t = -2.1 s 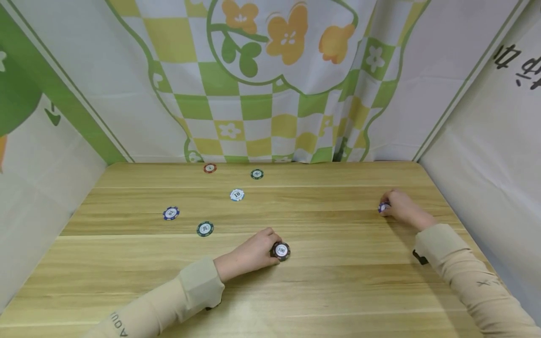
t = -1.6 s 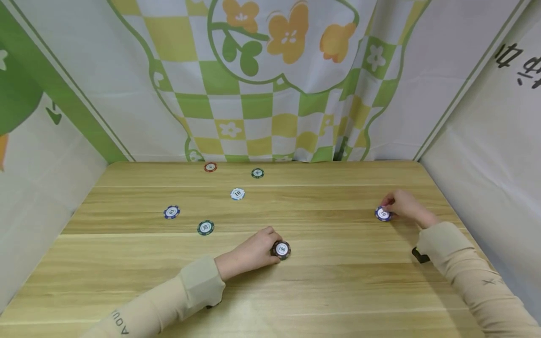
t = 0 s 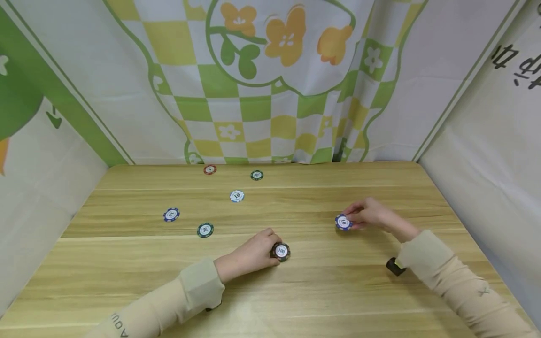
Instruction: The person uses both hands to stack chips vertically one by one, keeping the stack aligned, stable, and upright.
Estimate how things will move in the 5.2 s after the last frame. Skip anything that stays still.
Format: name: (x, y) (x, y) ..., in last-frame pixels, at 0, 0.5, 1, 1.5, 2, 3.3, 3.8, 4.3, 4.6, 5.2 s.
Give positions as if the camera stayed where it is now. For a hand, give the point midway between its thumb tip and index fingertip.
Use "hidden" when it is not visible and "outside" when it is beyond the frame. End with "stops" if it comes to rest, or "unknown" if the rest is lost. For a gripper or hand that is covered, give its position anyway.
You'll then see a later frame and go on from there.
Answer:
blue poker chip: (343, 223) (329, 224) (312, 227) (299, 234) (291, 242) (282, 250) stops
right hand: (337, 215) (323, 217) (308, 222) (296, 230) (288, 237) (280, 244) (278, 242) (276, 254) stops

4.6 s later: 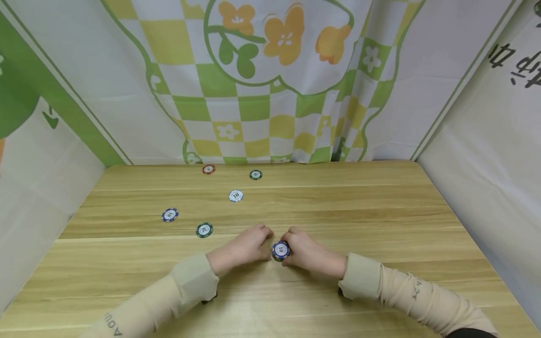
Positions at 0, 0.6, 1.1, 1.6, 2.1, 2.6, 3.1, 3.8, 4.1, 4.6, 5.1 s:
green poker chip: (204, 229) hidden hidden (205, 229) (206, 231) (206, 234) (219, 236) (243, 241) (248, 241) (259, 243) (268, 245)
left hand: (264, 244) (240, 222) (217, 223) (205, 229) (204, 230) (206, 231) (218, 236) (242, 239) (247, 236) (254, 236) (259, 236)

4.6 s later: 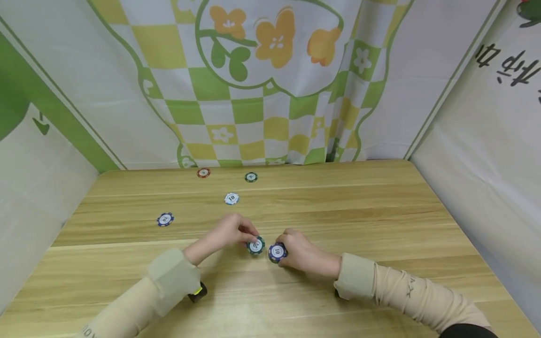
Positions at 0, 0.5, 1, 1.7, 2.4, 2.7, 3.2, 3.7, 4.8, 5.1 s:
green poker chip: (255, 245) (264, 247) (269, 249) (275, 251) stops
left hand: (250, 238) (255, 238) (258, 241) (264, 244) (265, 243) (263, 242) (245, 238) (218, 221) (177, 213) (171, 216)

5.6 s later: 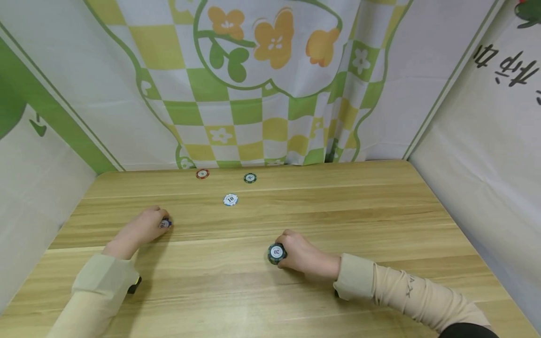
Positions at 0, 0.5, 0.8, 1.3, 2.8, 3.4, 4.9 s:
blue poker chip: (165, 223) (167, 227) (173, 227) (191, 227) (240, 241) (252, 243) (272, 250)
left hand: (165, 222) (166, 221) (172, 221) (188, 224) (234, 234) (243, 235) (260, 245)

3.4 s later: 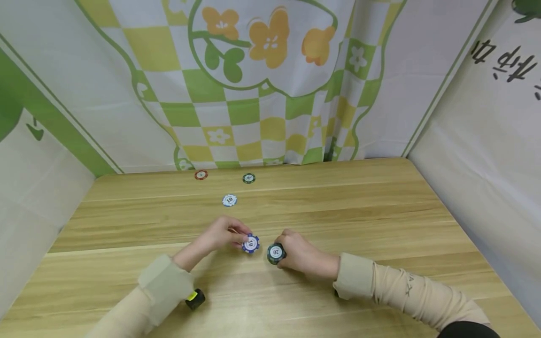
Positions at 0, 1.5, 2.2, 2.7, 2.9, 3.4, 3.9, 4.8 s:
blue poker chip: (250, 243) (271, 250) (275, 252) stops
left hand: (242, 235) (259, 245) (265, 246) (262, 237) (258, 226) (246, 208) (233, 199) (226, 202)

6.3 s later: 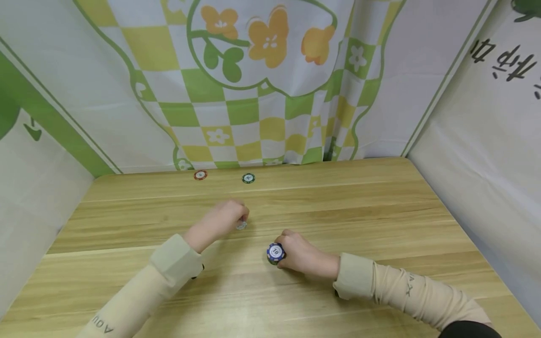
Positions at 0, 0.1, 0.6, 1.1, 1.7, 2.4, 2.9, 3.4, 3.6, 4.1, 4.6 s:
white poker chip: (241, 224) (242, 226) (245, 234) (253, 238) (262, 243) (268, 248) (273, 251) stops
left hand: (235, 221) (236, 222) (243, 229) (249, 231) (255, 234) (259, 240) (262, 243) (265, 244) (264, 244) (260, 224) (253, 202)

